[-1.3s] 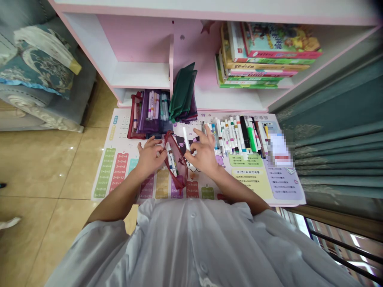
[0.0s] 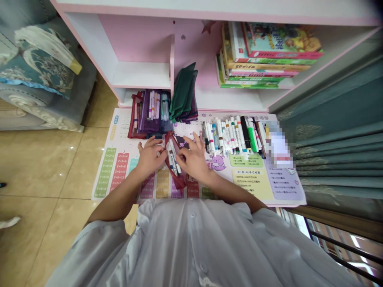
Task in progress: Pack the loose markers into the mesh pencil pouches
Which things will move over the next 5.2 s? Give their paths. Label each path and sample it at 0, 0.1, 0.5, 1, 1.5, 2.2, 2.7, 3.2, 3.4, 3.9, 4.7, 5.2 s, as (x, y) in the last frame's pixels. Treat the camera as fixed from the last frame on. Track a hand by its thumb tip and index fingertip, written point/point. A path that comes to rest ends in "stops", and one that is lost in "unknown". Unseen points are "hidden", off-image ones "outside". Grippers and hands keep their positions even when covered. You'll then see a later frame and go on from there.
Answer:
pink marker: (203, 135) (203, 135) (201, 139) (197, 139) (175, 152) (173, 151) hidden hidden hidden hidden hidden hidden
white marker with magenta band: hidden hidden hidden hidden hidden hidden hidden (206, 133) (206, 133) (204, 135) (177, 151) (171, 153)
gray marker with yellow end: hidden hidden hidden hidden (204, 134) (204, 134) (204, 134) (201, 134) (198, 133) (190, 131) stops
right hand: (178, 154)/(180, 156) (185, 148)/(187, 151) (197, 148)/(201, 149) (196, 150)/(198, 155) (178, 164)/(179, 166) (174, 162)/(176, 162) (202, 140)/(204, 142) (210, 141)/(211, 142) (208, 143)/(210, 143) (204, 145)/(206, 146) (181, 163)/(184, 166) (174, 165)/(177, 167)

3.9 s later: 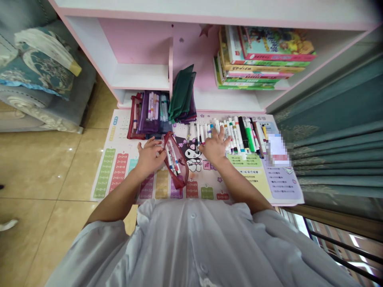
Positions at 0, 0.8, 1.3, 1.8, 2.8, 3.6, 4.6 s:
white marker with magenta band: (202, 136) (176, 151) (170, 153) (175, 159) (175, 159) hidden hidden
gray marker with yellow end: (189, 132) (189, 132) (189, 132) (189, 133) (184, 139) (174, 154) hidden
right hand: (203, 145)/(205, 146) (181, 163)/(183, 166) (173, 165)/(176, 167) (187, 139)/(191, 141) (188, 151)/(190, 156) (177, 164)/(179, 167) (178, 139)/(175, 140)

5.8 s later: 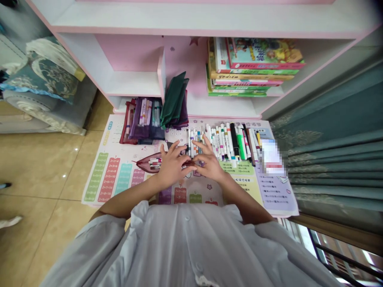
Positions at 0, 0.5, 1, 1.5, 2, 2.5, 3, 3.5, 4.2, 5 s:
red mesh pouch: (159, 163) (160, 164) (159, 165) (154, 166) (157, 165) (157, 164) (156, 165) (154, 164) (170, 164) (178, 162)
left hand: (195, 167)/(188, 163) (194, 166)/(192, 164) (194, 167)/(190, 168) (184, 160)/(183, 164) (188, 164)/(185, 166) (185, 161)/(184, 164) (183, 161)/(182, 165) (181, 161)/(179, 165) (179, 161)/(178, 165) (177, 160)/(175, 164)

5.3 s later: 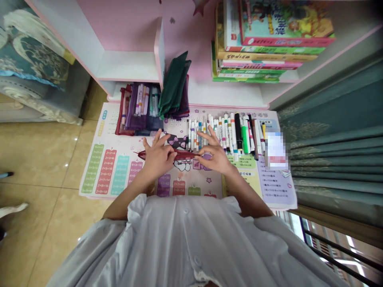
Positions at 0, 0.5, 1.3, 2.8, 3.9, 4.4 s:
left hand: (174, 152)/(172, 156) (171, 152)/(170, 156) (168, 151)/(167, 156) (162, 151)/(161, 156) (157, 151)/(156, 155) (154, 151)/(153, 154)

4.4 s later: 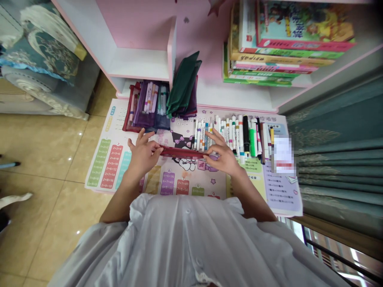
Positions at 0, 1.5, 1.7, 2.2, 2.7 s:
left hand: (160, 149)/(159, 152) (152, 146)/(150, 150) (150, 146)/(148, 150) (147, 145)/(145, 149) (151, 146)/(149, 142)

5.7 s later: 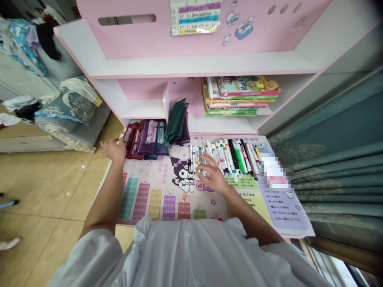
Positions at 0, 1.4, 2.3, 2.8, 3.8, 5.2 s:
green mesh pouch: (175, 120) (176, 115) (185, 183) (184, 185) (179, 180) (179, 180)
right hand: (197, 172)/(197, 172) (196, 174)/(195, 174) (188, 183)/(189, 178) (188, 185)/(190, 189) (168, 175)/(172, 178) (172, 176)/(172, 179)

